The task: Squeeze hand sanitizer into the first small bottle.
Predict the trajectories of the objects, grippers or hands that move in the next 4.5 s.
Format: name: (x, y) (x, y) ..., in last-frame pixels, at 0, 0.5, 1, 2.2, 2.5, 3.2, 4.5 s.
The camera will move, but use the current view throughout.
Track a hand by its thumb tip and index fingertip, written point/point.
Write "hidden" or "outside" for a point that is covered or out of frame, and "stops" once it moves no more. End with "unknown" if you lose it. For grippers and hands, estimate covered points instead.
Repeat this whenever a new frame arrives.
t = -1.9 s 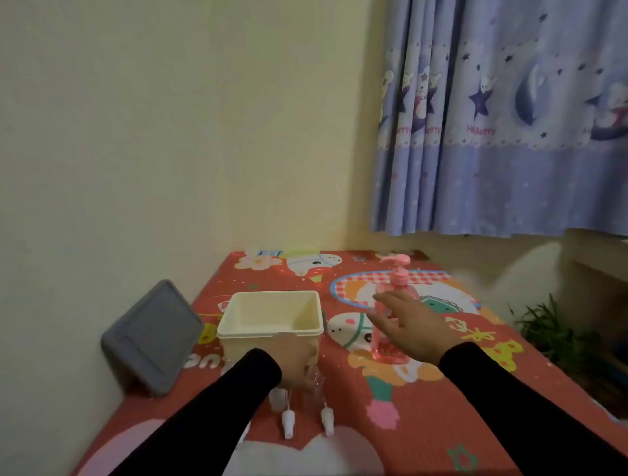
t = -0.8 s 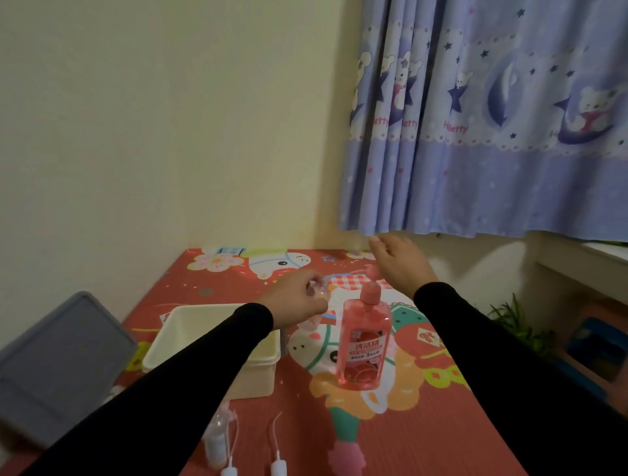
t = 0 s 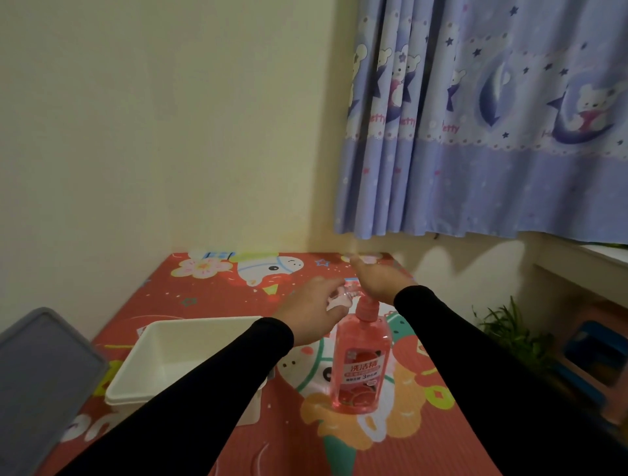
left hand: (349, 301)/(347, 275) (347, 301)/(345, 279) (348, 301)/(346, 280) (347, 311)/(343, 291) stops
right hand: (359, 257)/(357, 260) (355, 261)/(356, 264) (354, 257)/(353, 264) (348, 264)/(347, 267) (353, 254)/(349, 260) (345, 261)/(346, 264) (351, 250)/(349, 259)

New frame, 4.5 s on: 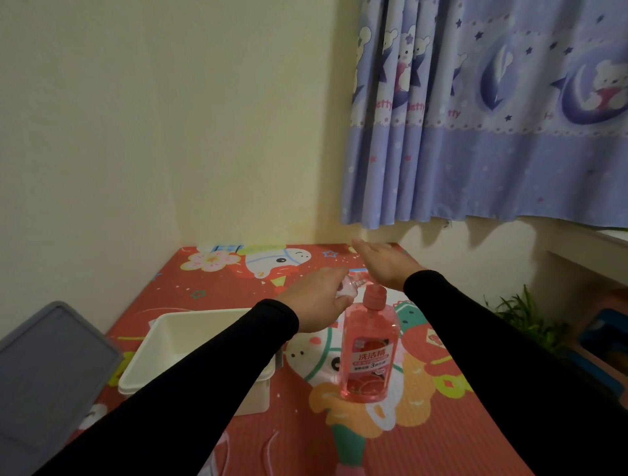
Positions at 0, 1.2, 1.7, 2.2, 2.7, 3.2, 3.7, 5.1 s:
left hand: (352, 292)/(348, 278) (351, 299)/(345, 286) (352, 299)/(345, 286) (352, 299)/(345, 288) (354, 298)/(348, 288) (355, 298)/(348, 281) (355, 299)/(348, 288) (354, 299)/(346, 292)

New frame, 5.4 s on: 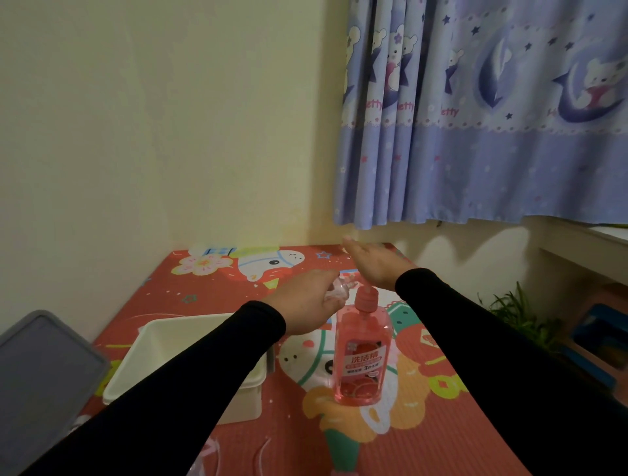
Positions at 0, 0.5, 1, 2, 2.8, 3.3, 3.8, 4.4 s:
left hand: (345, 295)/(338, 289) (345, 297)/(338, 288) (346, 297)/(337, 289) (345, 297)/(340, 278) (346, 304)/(340, 283) (346, 303)/(340, 290) (346, 302)/(340, 288) (345, 299)/(340, 275)
right hand: (347, 238)/(345, 246) (346, 236)/(345, 245) (347, 237)/(346, 246) (347, 234)/(344, 247) (341, 243)/(339, 261) (341, 245)/(341, 259) (341, 245)/(341, 258) (344, 238)/(344, 250)

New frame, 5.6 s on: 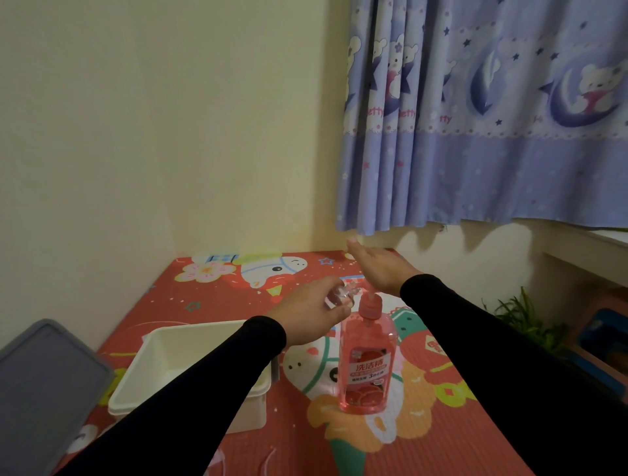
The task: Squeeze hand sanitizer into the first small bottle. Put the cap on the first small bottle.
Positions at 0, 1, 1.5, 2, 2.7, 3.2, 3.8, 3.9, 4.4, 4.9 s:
small clear plastic bottle: (339, 295) (301, 321) (253, 375) (226, 403) (232, 408) (252, 407) (261, 404) (265, 407) (266, 409) (271, 404)
white spray cap with tube: hidden outside outside outside (301, 350) (307, 311) (290, 340) (289, 347) (289, 343) (291, 330)
left hand: (351, 303)/(348, 295) (317, 325)/(312, 308) (273, 375)/(263, 356) (245, 406)/(235, 383) (250, 410)/(240, 386) (272, 409)/(264, 392) (283, 407)/(277, 385) (285, 412)/(281, 386) (284, 397)/(292, 383) (291, 389)/(296, 375)
right hand: (351, 238)/(348, 249) (355, 252)/(352, 243) (309, 412)/(302, 379) outside (293, 367)/(290, 343) (307, 324)/(298, 304) (288, 351)/(278, 338) (290, 356)/(278, 340) (290, 350)/(275, 340) (273, 344)/(278, 344)

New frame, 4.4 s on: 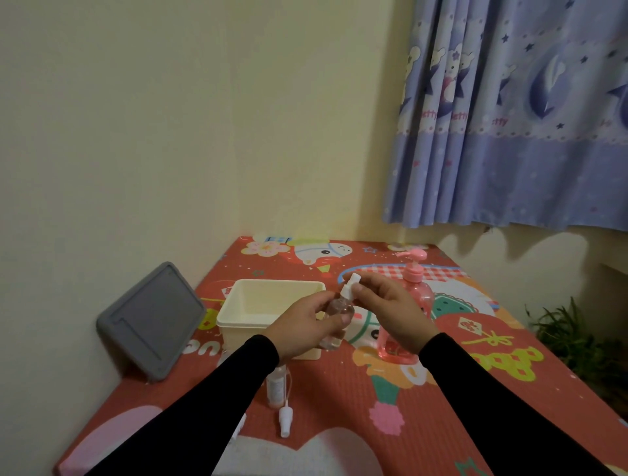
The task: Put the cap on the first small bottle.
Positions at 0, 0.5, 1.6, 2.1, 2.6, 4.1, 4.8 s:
small clear plastic bottle: (337, 320) (341, 315) (341, 313) (342, 315) (335, 311) (338, 329) (324, 378)
white spray cap with tube: (350, 287) (354, 275) (354, 278) (357, 278) (349, 277) (342, 303) (323, 361)
left hand: (351, 312)/(355, 307) (356, 306)/(359, 300) (354, 303)/(359, 295) (354, 307)/(356, 299) (349, 301)/(349, 299) (358, 328)/(343, 324) (331, 379)/(328, 370)
right hand: (355, 285)/(343, 279) (346, 275)/(346, 280) (346, 269)/(335, 275) (337, 279)/(343, 281) (347, 279)/(337, 279) (346, 302)/(340, 298) (358, 377)/(361, 344)

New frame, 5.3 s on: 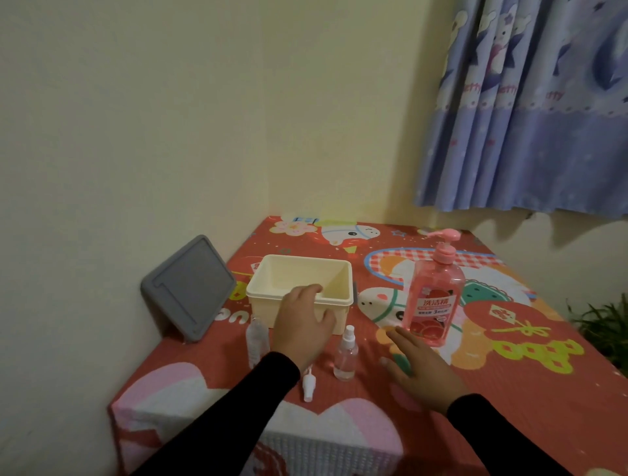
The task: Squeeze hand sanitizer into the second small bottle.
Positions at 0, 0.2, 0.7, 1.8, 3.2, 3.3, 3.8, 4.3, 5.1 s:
small clear plastic bottle: (303, 347) (303, 347) (316, 298) (423, 234) (427, 234) (425, 240) (424, 241) (425, 241) (427, 233)
left hand: (328, 306)/(319, 282) (320, 337)/(303, 314) (318, 306)/(314, 296) (420, 247)/(422, 231) (422, 247)/(424, 231) (423, 253)/(422, 235) (423, 253)/(421, 233) (423, 252)/(423, 235) (423, 246)/(424, 234)
right hand: (379, 357)/(385, 326) (378, 349)/(382, 320) (385, 291)/(387, 266) (437, 204)/(436, 219) (434, 216)/(430, 221) (435, 228)/(431, 223) (433, 223)/(428, 225) (433, 222)/(427, 227) (439, 213)/(434, 221)

